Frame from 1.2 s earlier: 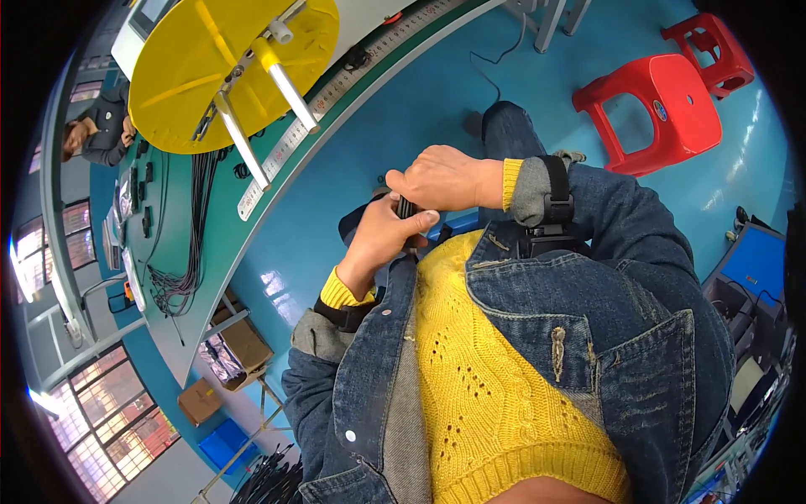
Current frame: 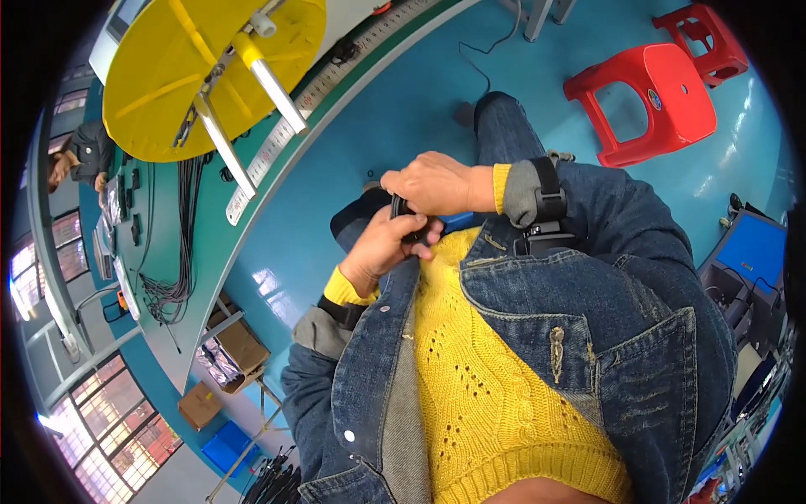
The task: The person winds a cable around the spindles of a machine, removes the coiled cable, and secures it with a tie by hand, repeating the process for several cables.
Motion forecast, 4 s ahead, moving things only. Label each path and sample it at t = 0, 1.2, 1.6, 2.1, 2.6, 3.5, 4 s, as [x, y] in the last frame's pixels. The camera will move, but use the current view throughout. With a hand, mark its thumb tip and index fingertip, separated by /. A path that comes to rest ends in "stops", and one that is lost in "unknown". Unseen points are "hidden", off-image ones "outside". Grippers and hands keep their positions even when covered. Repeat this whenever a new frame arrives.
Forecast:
coiled black cable: [404, 214] [313, 97] [306, 124] [327, 177] [341, 201] [342, 197] [333, 198]
thin black cable tie: hidden [354, 43] [377, 53] [365, 167] [366, 179] [369, 202] [380, 221]
left hand: [426, 211]/[428, 217] [309, 83]/[314, 87] [305, 107]/[313, 108] [347, 167]/[356, 168] [356, 191]/[375, 192] [332, 194]/[366, 185] [357, 188]/[358, 185]
right hand: [407, 201]/[403, 191] [359, 44]/[354, 43] [387, 56]/[385, 60] [380, 155]/[370, 161] [389, 206]/[360, 212] [381, 204]/[376, 195] [406, 216]/[395, 225]

